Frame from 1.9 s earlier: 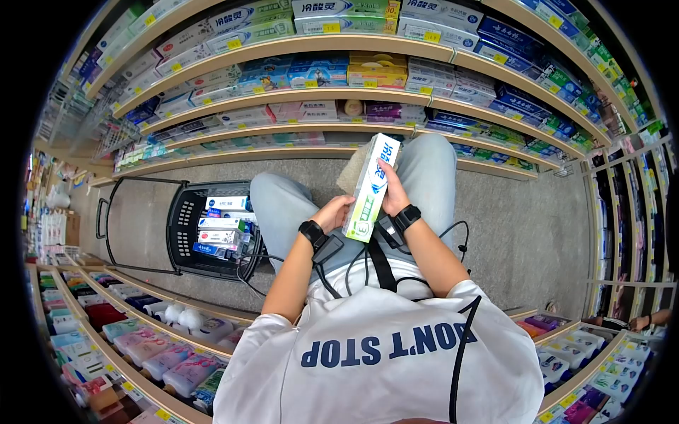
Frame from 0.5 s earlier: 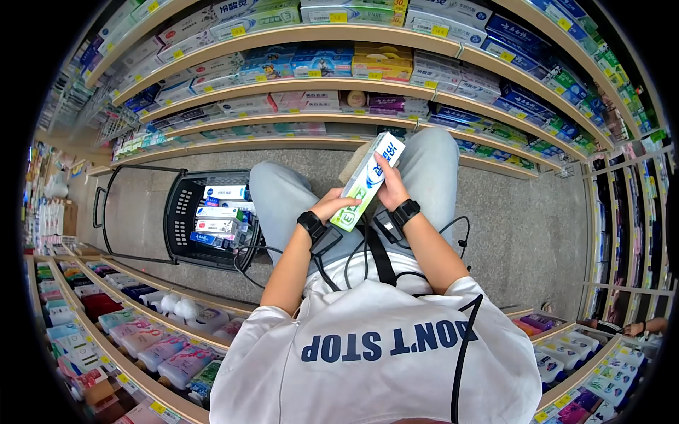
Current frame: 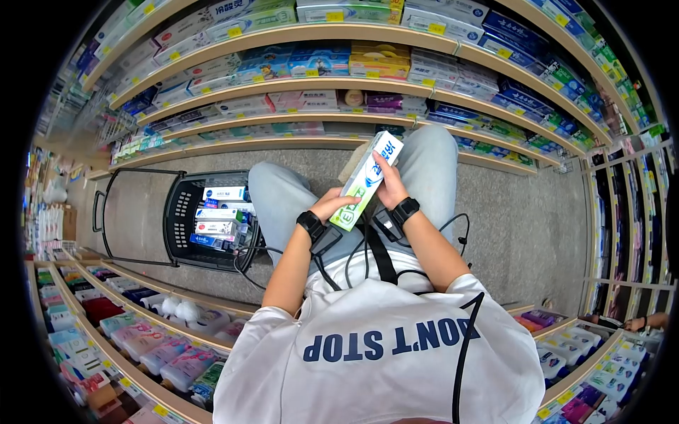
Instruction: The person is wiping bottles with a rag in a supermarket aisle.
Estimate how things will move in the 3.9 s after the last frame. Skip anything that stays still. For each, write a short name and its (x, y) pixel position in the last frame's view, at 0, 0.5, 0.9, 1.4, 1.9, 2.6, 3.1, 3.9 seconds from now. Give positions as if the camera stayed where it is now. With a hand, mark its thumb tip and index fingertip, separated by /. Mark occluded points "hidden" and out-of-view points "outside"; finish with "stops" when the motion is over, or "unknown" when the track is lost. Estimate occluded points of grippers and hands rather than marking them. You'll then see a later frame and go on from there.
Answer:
white and green toothpaste box: (367, 181) (367, 181) (364, 170) (379, 168) (373, 162) stops
beige rag: (351, 165) (352, 165) (352, 160) (380, 145) (366, 174) (366, 181) stops
left hand: (359, 198)/(361, 198) (358, 200)/(361, 198) (359, 206)/(357, 184) (355, 194)/(354, 182) (352, 186)/(348, 175) stops
right hand: (377, 155)/(370, 154) (376, 155)/(369, 156) (375, 154)/(370, 151) (404, 144)/(394, 139) (368, 162)/(367, 159) stops

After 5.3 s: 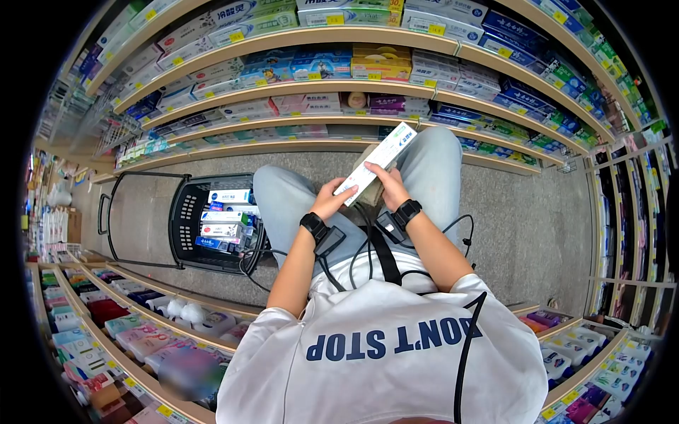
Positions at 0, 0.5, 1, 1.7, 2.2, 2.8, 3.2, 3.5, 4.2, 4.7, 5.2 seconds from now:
beige rag: (371, 189) (371, 189) (370, 189) (371, 188) (372, 189) (371, 155) (368, 151) stops
left hand: (357, 187)/(353, 184) (356, 188)/(353, 184) (356, 187)/(354, 185) (357, 187)/(353, 185) (356, 187)/(354, 186) (363, 203)/(365, 194) (360, 201)/(352, 182) (357, 192)/(347, 178) (358, 192)/(354, 188) (359, 192)/(354, 190) unknown
right hand: (370, 165)/(368, 164) (370, 165)/(368, 165) (370, 165)/(368, 165) (370, 164)/(368, 164) (369, 165)/(368, 165) (396, 150)/(386, 148) (383, 155)/(378, 151) (379, 156)/(376, 152) (377, 160)/(376, 156) unknown

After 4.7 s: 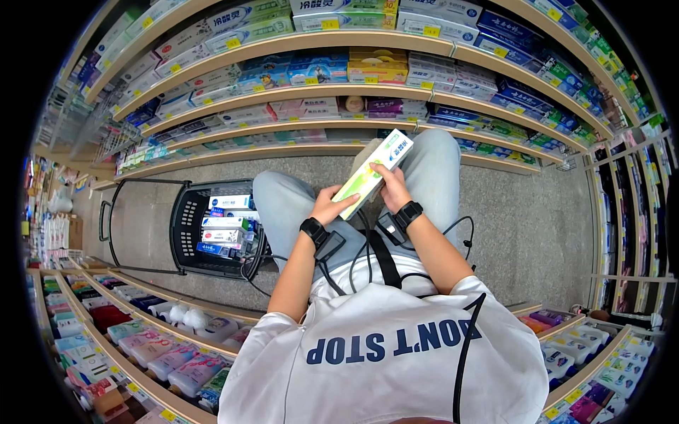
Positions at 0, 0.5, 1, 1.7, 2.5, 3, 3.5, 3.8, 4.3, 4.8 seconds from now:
beige rag: (364, 155) (364, 156) (364, 157) (364, 156) (364, 157) (364, 158) (363, 158) (362, 158) (359, 162) (389, 167)

